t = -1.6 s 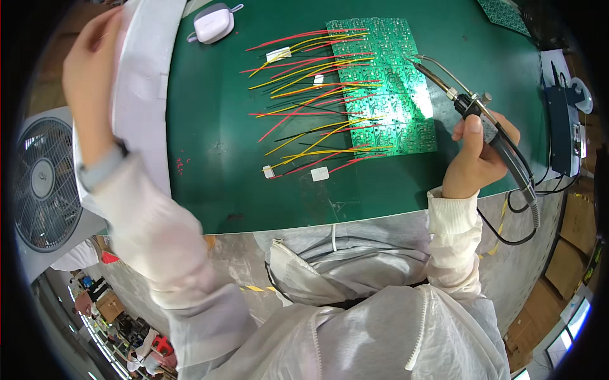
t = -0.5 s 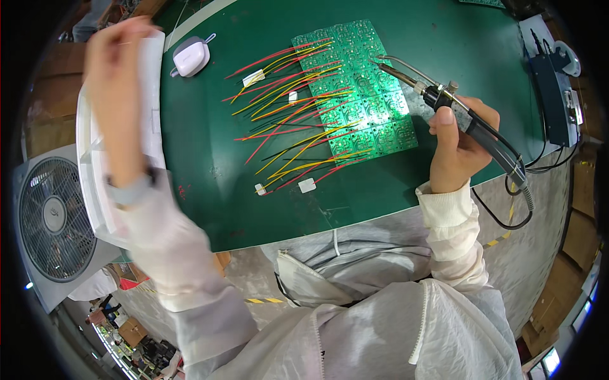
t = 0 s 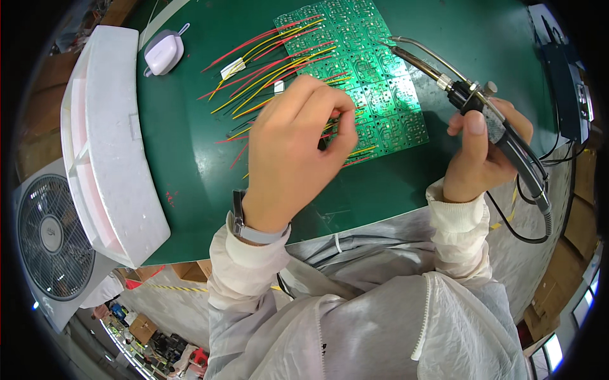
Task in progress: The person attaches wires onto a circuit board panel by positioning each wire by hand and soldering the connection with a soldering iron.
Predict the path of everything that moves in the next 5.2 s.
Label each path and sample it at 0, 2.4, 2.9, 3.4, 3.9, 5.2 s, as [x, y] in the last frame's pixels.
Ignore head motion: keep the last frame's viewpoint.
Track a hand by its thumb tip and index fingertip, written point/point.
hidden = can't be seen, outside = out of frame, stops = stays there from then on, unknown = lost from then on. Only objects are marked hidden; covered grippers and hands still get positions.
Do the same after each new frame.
soldering iron with solder feed tube: [473, 103] [462, 131] [460, 131] [456, 133] [453, 133] [480, 100]
red wire: hidden hidden [332, 101] [337, 101] [337, 100] [332, 85]
right hand: [465, 109]/[490, 101] [469, 136]/[486, 110] [464, 138]/[481, 107] [461, 144]/[480, 116] [461, 139]/[476, 114] [472, 108]/[498, 101]

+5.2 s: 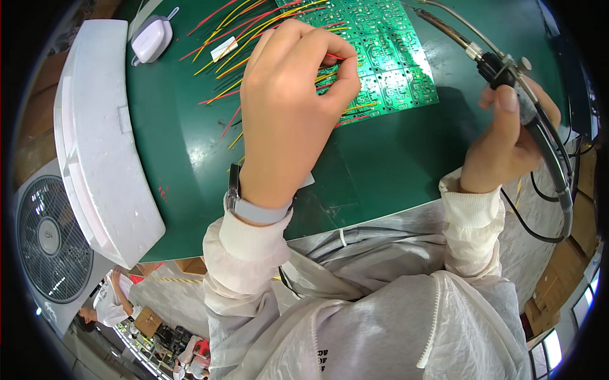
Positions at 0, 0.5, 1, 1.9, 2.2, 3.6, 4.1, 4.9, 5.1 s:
soldering iron with solder feed tube: [502, 76] [495, 75] [492, 73] [487, 69] [487, 71] [487, 78] [498, 102] [491, 115] [491, 115]
red wire: [333, 57] [271, 78] [271, 78] [271, 78] [271, 78] hidden hidden hidden hidden
left hand: [338, 61]/[337, 55] [88, 52]/[89, 43] [92, 88]/[95, 79] [79, 88]/[82, 86] [78, 88]/[81, 85] [340, 70]/[344, 62] [352, 77]/[356, 72] [360, 80]/[362, 75] [367, 84]/[377, 79]
right hand: [496, 84]/[521, 79] [478, 79]/[507, 70] unknown

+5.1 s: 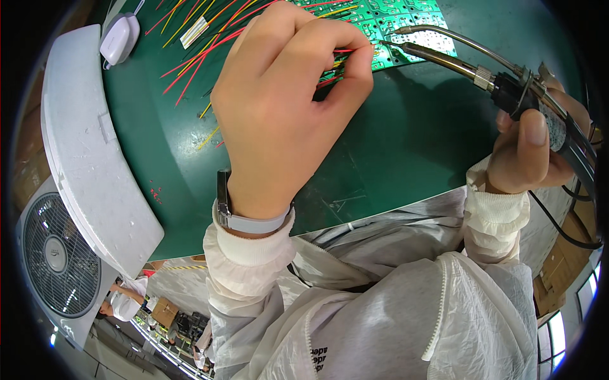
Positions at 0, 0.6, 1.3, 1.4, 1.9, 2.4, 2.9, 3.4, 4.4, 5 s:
soldering iron with solder feed tube: [521, 98] [518, 98] [515, 98] [516, 98] [514, 100] [514, 100] [513, 99] [513, 99] [538, 60] [526, 48]
green circuit board panel: [390, 21] [390, 21] [390, 21] [390, 21] [390, 21] [390, 21] [390, 21] [390, 21] outside [372, 32]
left hand: [370, 54]/[383, 48] [355, 45]/[361, 38] [362, 48]/[363, 42] stops
right hand: [530, 102]/[545, 75] [523, 101]/[541, 75] [518, 102]/[535, 80] [518, 102]/[534, 80] [520, 106]/[535, 82] [521, 109]/[535, 87] [519, 105]/[532, 84] [522, 108]/[534, 88] [536, 58]/[546, 58] [529, 52]/[531, 47]

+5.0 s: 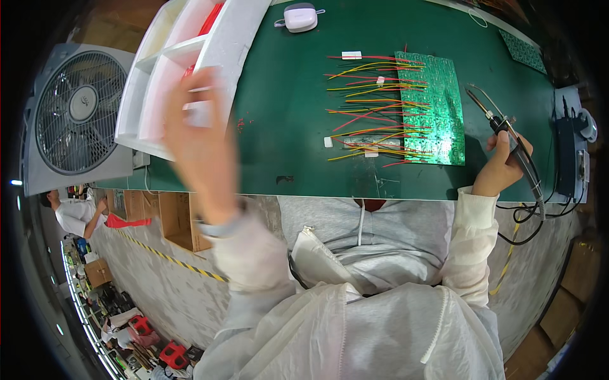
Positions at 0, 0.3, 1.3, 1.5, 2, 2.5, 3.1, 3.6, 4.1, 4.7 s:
soldering iron with solder feed tube: [503, 130] [503, 129] [502, 127] [502, 127] [501, 127] [510, 92] [500, 93] [499, 125] stops
left hand: [216, 86]/[214, 77] [182, 98]/[184, 89] [180, 97]/[180, 85] [179, 93]/[178, 86] [175, 91]/[174, 89] [382, 77]/[378, 69] [426, 76]/[425, 70] [430, 90]/[432, 87] stops

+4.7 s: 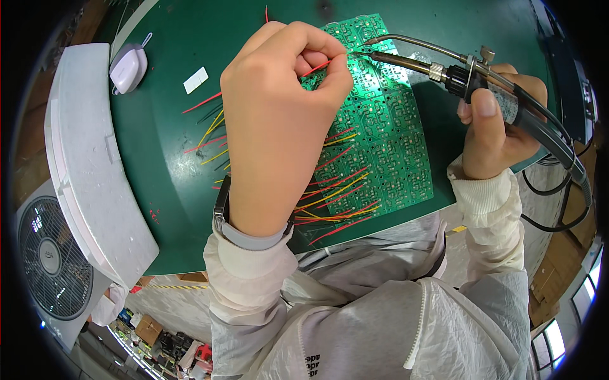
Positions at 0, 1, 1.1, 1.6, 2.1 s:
soldering iron with solder feed tube: [475, 85] [469, 84] [469, 84] [467, 92] [466, 97]
right hand: [479, 85]/[492, 77] [466, 87]/[487, 76] [465, 85]/[486, 76] [460, 101]/[489, 85] [454, 111]/[487, 88]

